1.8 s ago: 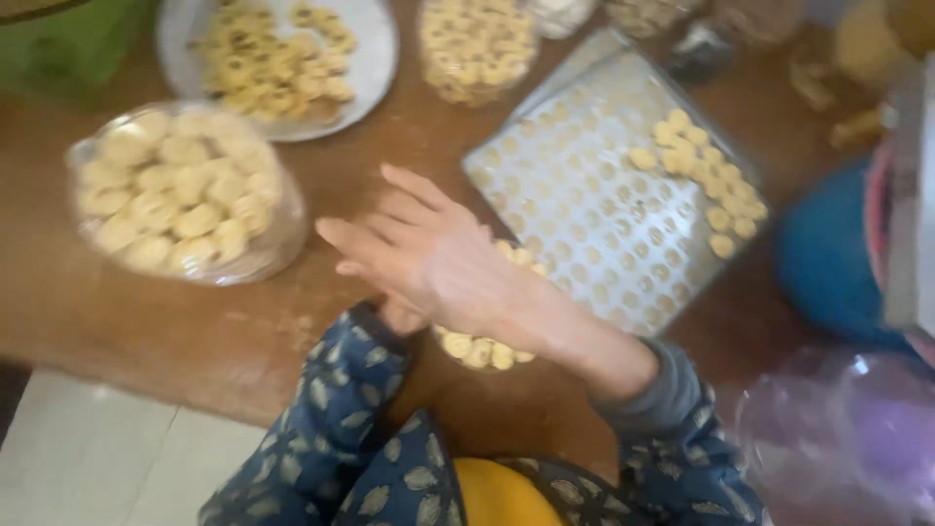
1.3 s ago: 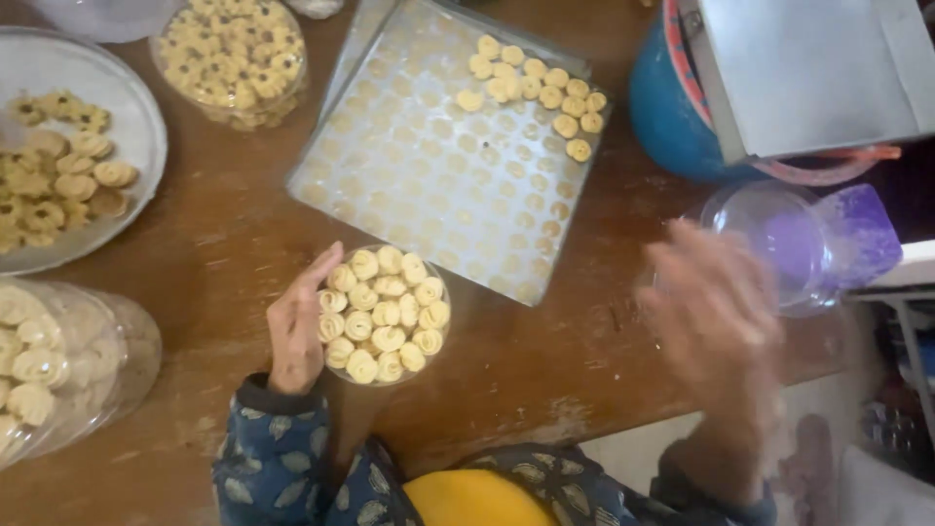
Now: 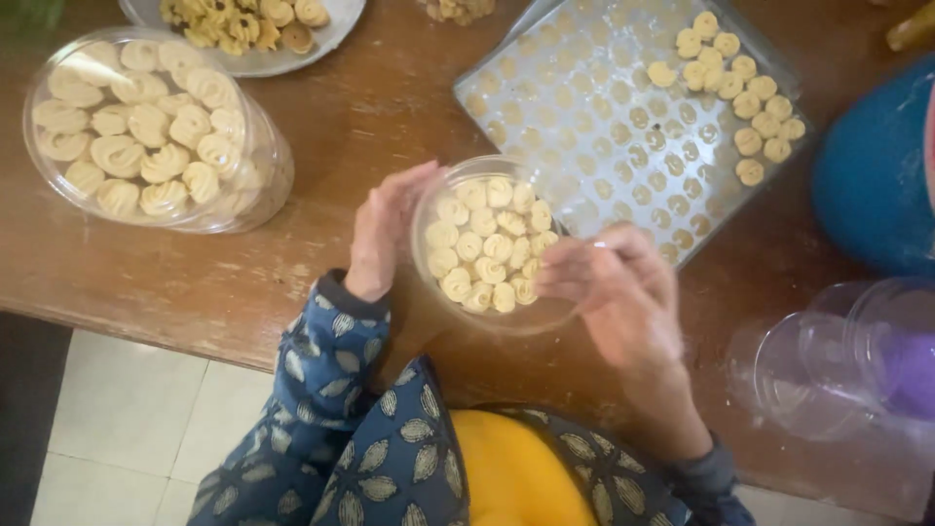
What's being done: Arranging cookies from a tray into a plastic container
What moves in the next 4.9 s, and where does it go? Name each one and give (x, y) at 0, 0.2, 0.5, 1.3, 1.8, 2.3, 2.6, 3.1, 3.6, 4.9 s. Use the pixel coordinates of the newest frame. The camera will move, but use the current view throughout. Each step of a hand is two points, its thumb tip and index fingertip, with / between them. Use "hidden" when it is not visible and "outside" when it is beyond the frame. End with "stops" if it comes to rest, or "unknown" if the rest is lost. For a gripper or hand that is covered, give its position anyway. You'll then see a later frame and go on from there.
clear round plastic lid: (504, 244) (460, 225) (429, 187) (408, 209) (412, 211) (409, 209) (412, 209) (411, 212) (412, 212) (420, 216)
left hand: (369, 189)/(430, 161) (368, 217)/(408, 178) (357, 191)/(373, 154) (350, 179)/(382, 158) (350, 181)/(383, 160) (351, 181)/(382, 160) (351, 181)/(383, 158) (355, 179)/(386, 159) (353, 181)/(385, 160) (364, 182)/(396, 163)
right hand: (605, 257)/(593, 253) (555, 228)/(547, 225) (553, 212)/(547, 196) (511, 271)/(527, 236) (518, 271)/(520, 255) (513, 266)/(516, 255) (513, 266)/(520, 257) (517, 239)/(517, 215) (517, 238)/(504, 214) (519, 240)/(518, 217)

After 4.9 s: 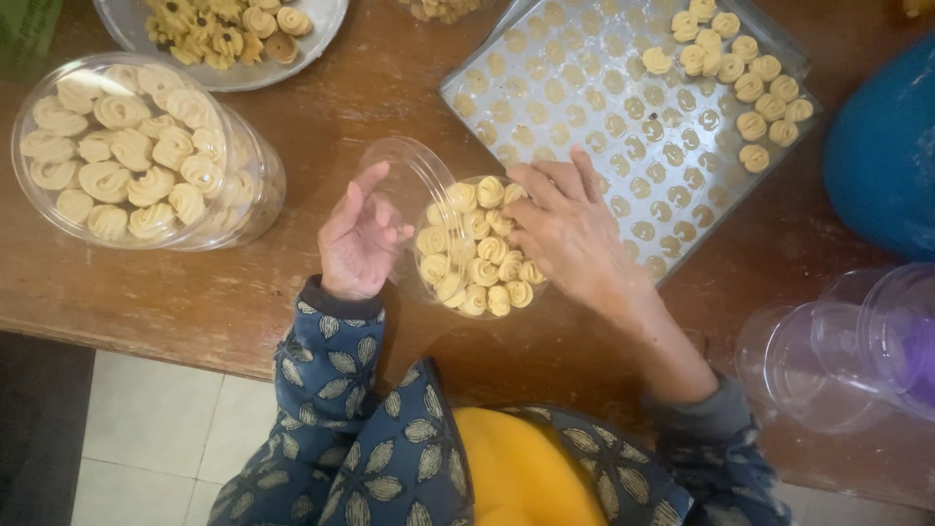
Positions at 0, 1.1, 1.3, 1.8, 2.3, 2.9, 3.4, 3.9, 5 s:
small yellow swirl cookie: (656, 60) (656, 60) (656, 60) (654, 57) (570, 157) (506, 234) (515, 235) stops
right hand: (510, 239)/(507, 215) (507, 234)/(509, 214) (545, 194)/(543, 183) (658, 62)/(676, 46) (575, 164)/(565, 147) (528, 232)/(501, 234) (513, 251)/(516, 229) (514, 251)/(521, 227) (517, 232)/(522, 225)

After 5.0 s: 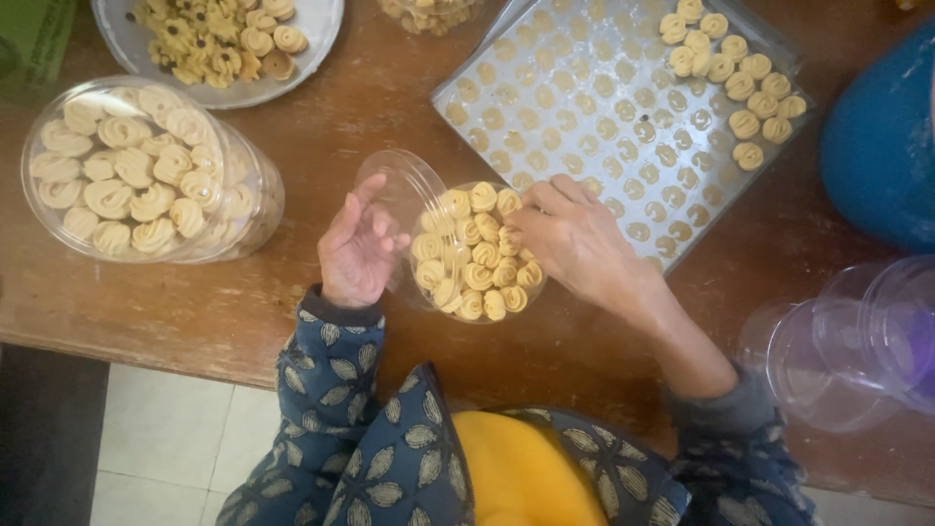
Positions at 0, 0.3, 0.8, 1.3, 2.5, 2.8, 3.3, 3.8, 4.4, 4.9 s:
round clear container filled with swirl cookies: (479, 251) (479, 251) (479, 251) (488, 249) (485, 249) (487, 250) (479, 252) (358, 223) (92, 155) (40, 139)
clear round plastic lid: (408, 229) (415, 230) (459, 238) (489, 246) (486, 245) (487, 248) (475, 252) (346, 224) (76, 149) (24, 136)
left hand: (350, 197)/(379, 178) (351, 195)/(381, 176) (413, 215)/(407, 169) (449, 231)/(444, 178) (459, 234)/(450, 181) (461, 237)/(447, 176) (455, 249)/(432, 189) (292, 249)/(232, 162) (12, 195)/outside (2, 195)/outside
right hand: (511, 236)/(516, 229) (491, 283)/(475, 195) (521, 278)/(526, 211) (558, 281)/(561, 232) (545, 269)/(555, 226) (543, 272)/(555, 228) (509, 285)/(535, 222) (415, 257)/(437, 160) (121, 113)/(148, 22) (26, 104)/(66, 3)

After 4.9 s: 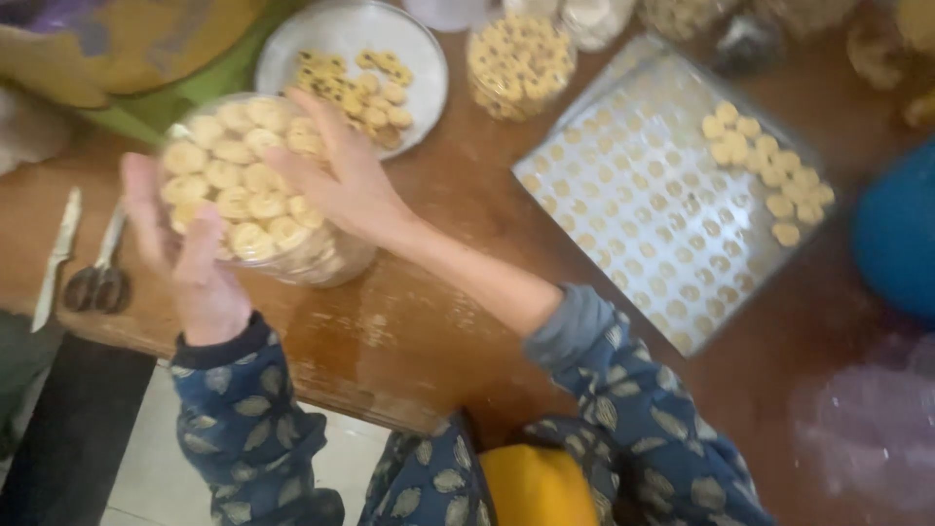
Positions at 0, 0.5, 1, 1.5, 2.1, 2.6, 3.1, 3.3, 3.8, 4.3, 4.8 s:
round clear container filled with swirl cookies: (245, 178) (237, 228) stops
clear round plastic lid: (241, 175) (235, 224) stops
empty clear round plastic container: (894, 402) (894, 402) (894, 402) (894, 402) (850, 378) (596, 408) (578, 413) (569, 377) (573, 403) (591, 300) (583, 281)
clear round plastic lid: (901, 402) (901, 402) (901, 402) (901, 402) (858, 376) (607, 406) (620, 418) (652, 397) outside outside (928, 433)
left hand: (216, 216)/(135, 162) (356, 273)/(322, 266) (735, 341)/(762, 329) (905, 392)/(890, 333) (855, 376)/(872, 290) (619, 365)/(631, 333) (600, 355)/(621, 341) (578, 323)/(595, 301) (581, 334)/(607, 337) (562, 262)/(585, 234) (547, 266)/(552, 223)
right hand: (269, 153)/(291, 90) (518, 275)/(516, 230) outside outside (907, 407)/outside (652, 368)/(648, 344) (663, 398)/(652, 362) (711, 402)/(702, 360) outside (845, 424)/(855, 414) (738, 188)/(751, 155)

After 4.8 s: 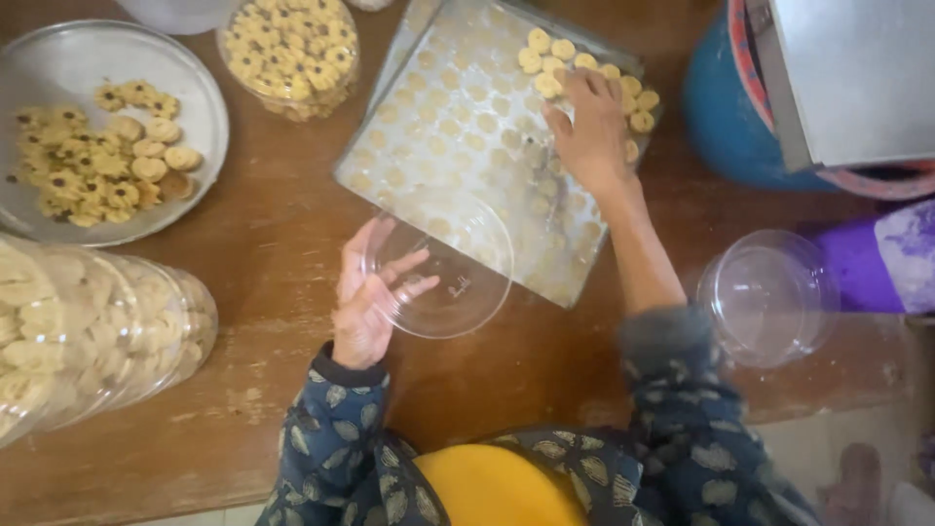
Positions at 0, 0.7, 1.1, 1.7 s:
small yellow swirl cookie: (529, 61) (528, 60) (516, 63) (448, 176)
left hand: (378, 276)/(377, 222) (356, 271)/(365, 222) (365, 274)/(372, 220) (377, 278)/(377, 222)
right hand: (556, 115)/(556, 77) (535, 63)/(521, 54) (531, 68)/(513, 51) (459, 184)/(442, 156)

